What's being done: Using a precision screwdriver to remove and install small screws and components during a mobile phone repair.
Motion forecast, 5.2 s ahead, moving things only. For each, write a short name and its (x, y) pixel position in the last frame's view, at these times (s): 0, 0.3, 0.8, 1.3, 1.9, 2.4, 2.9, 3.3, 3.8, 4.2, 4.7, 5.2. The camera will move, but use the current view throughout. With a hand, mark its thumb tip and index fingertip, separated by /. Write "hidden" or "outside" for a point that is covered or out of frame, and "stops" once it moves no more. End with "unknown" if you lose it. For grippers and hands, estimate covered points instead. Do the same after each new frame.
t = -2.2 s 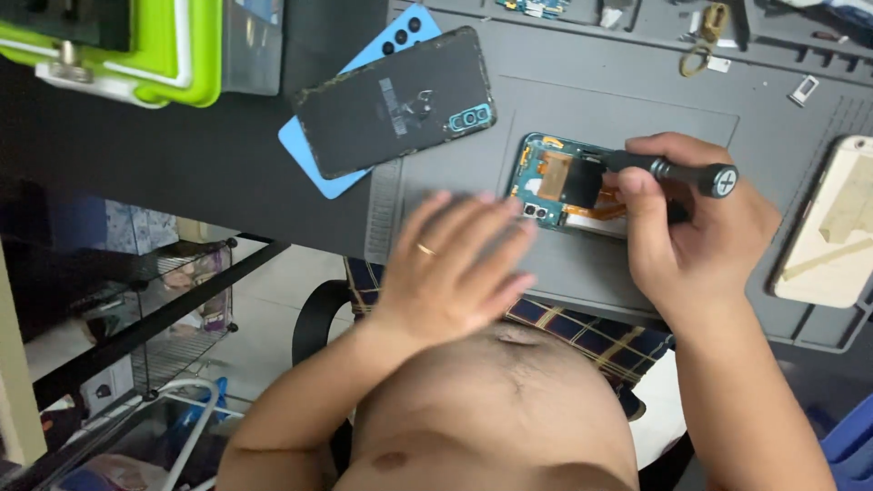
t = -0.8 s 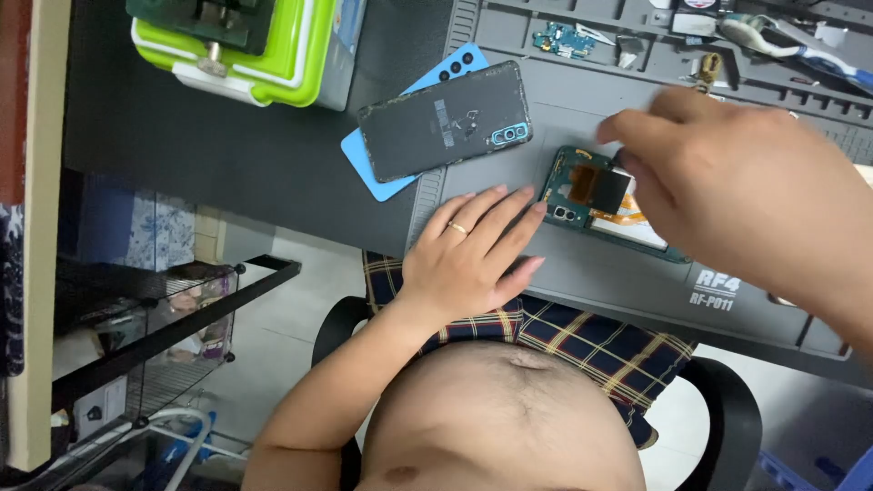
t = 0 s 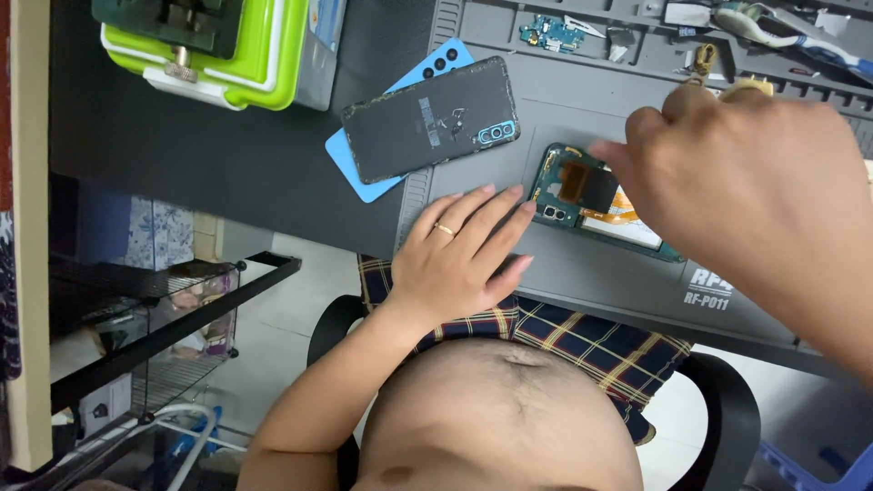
black precision screwdriver: (618, 156) (621, 154) (623, 158) (655, 181) (638, 206) hidden hidden hidden hidden hidden (651, 215) (646, 248)
left hand: (529, 250)/(532, 207) (529, 250)/(533, 208) (530, 251)/(534, 207) (530, 249)/(531, 207) (529, 248)/(531, 206) (530, 249)/(532, 208) (530, 248)/(532, 209) (530, 248)/(532, 207) (530, 249)/(532, 209) (531, 248)/(532, 208) (532, 251)/(535, 208) (525, 285)/(540, 251)
right hand: (606, 162)/(677, 163) (612, 158)/(684, 167) (620, 163)/(675, 161) (636, 178)/(656, 178) (615, 201)/(640, 197) (619, 215)/(593, 182) (640, 221)/(618, 207) (603, 215)/(624, 186) (594, 210)/(619, 196) (601, 208)/(647, 211) (630, 222)/(642, 206) (624, 245)/(644, 236)

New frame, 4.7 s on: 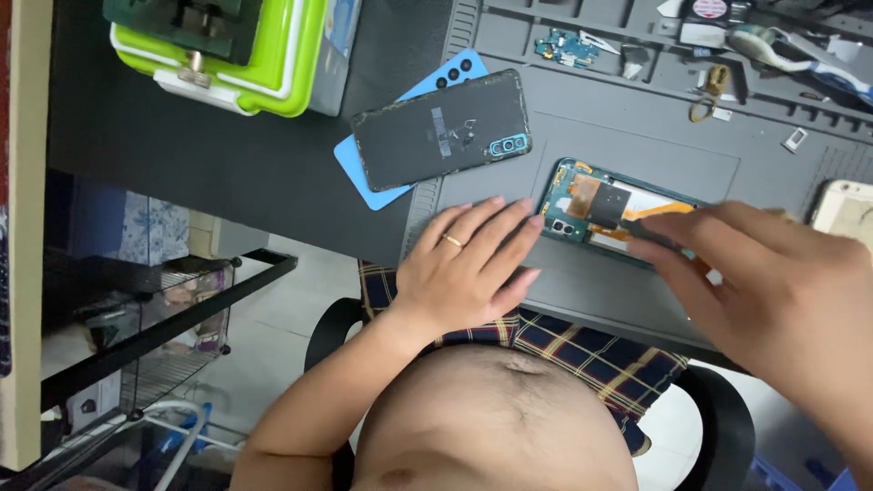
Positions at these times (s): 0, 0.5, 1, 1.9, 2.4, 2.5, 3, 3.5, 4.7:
black precision screwdriver: (657, 236) (650, 267) (627, 263) hidden hidden hidden hidden hidden (605, 237)
left hand: (536, 266)/(541, 224) (528, 300)/(544, 266) (531, 298)/(541, 262) stops
right hand: (636, 242)/(648, 227) (628, 263)/(648, 255) (612, 260)/(640, 259) (658, 283)/(600, 257) (608, 252)/(641, 265) (638, 253)/(622, 246) (640, 258)/(612, 234) (587, 263)/(632, 267) (594, 244)/(614, 233)

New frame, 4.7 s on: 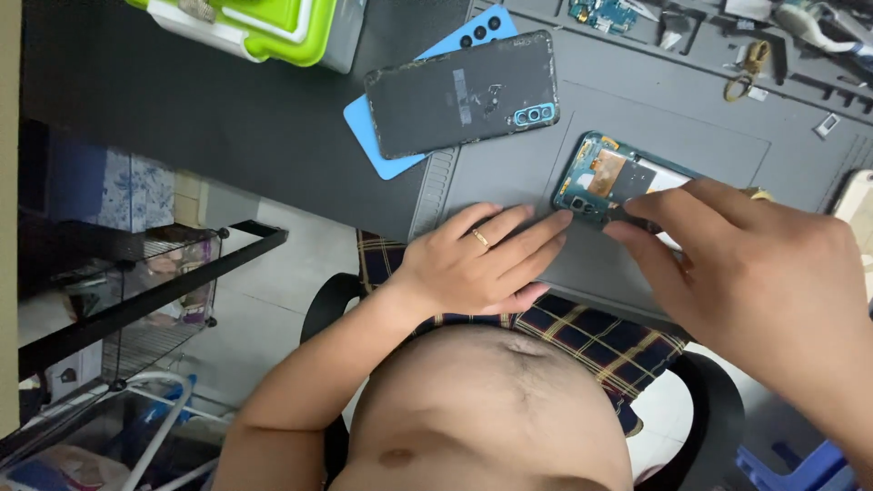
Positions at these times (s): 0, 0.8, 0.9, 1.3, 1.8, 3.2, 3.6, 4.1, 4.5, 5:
right hand: (621, 224)/(643, 214) (577, 218)/(619, 217) (589, 219)/(625, 228) (624, 232)/(585, 222) (606, 221)/(630, 237) (632, 218)/(620, 234) (579, 219)/(628, 227) stops

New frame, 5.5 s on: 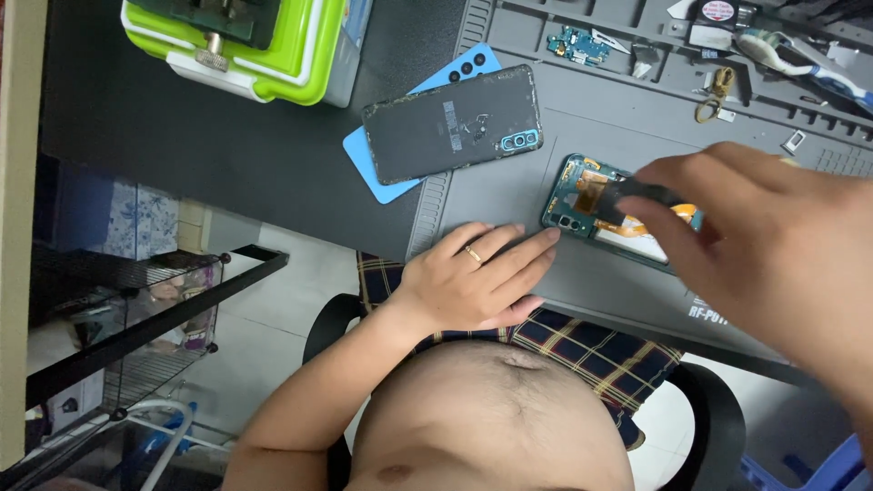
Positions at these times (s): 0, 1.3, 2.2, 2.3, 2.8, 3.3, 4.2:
black precision screwdriver: (649, 192) (679, 185) (621, 178) (618, 175) hidden hidden hidden
right hand: (627, 198)/(646, 187) (663, 188)/(678, 177) (608, 176)/(624, 171) (606, 176)/(621, 170) (592, 166)/(634, 186) (615, 180)/(615, 182) (574, 176)/(621, 182)

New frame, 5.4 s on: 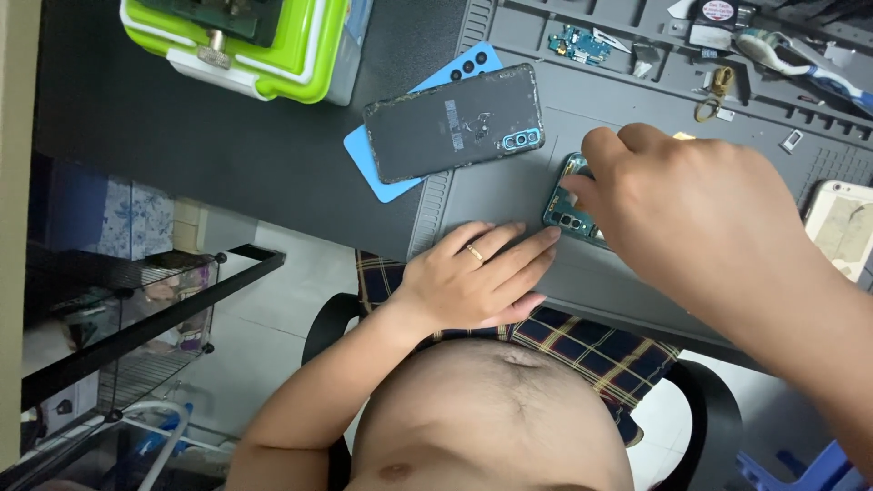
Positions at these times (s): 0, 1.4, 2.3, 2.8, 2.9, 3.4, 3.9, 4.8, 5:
black precision screwdriver: hidden hidden (622, 179) (659, 180) (719, 174) (615, 226) hidden hidden hidden
right hand: (579, 184)/(630, 184) (648, 186)/(627, 192) (599, 175)/(620, 180) (624, 180)/(650, 174) (667, 180)/(697, 168) (595, 228)/(614, 220) (561, 218)/(620, 236) (549, 236)/(602, 237) (552, 235)/(604, 229)

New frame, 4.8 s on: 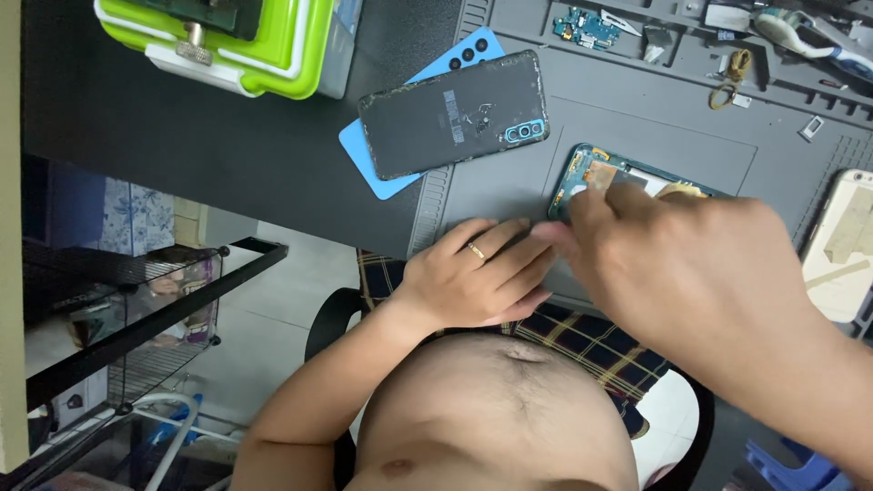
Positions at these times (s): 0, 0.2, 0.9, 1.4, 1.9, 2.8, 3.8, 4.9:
left hand: (549, 286)/(549, 252) (549, 286)/(547, 253) (549, 284)/(544, 255) (550, 283)/(546, 255) (552, 284)/(543, 259) (552, 284)/(542, 258) (551, 285)/(557, 247) (784, 95)/(718, 94)
right hand: (556, 235)/(613, 235) (560, 234)/(614, 227) (607, 228)/(609, 247) (623, 228)/(607, 247) (630, 235)/(601, 251) (630, 233)/(604, 253) (604, 237)/(609, 245) (768, 137)/(813, 111)

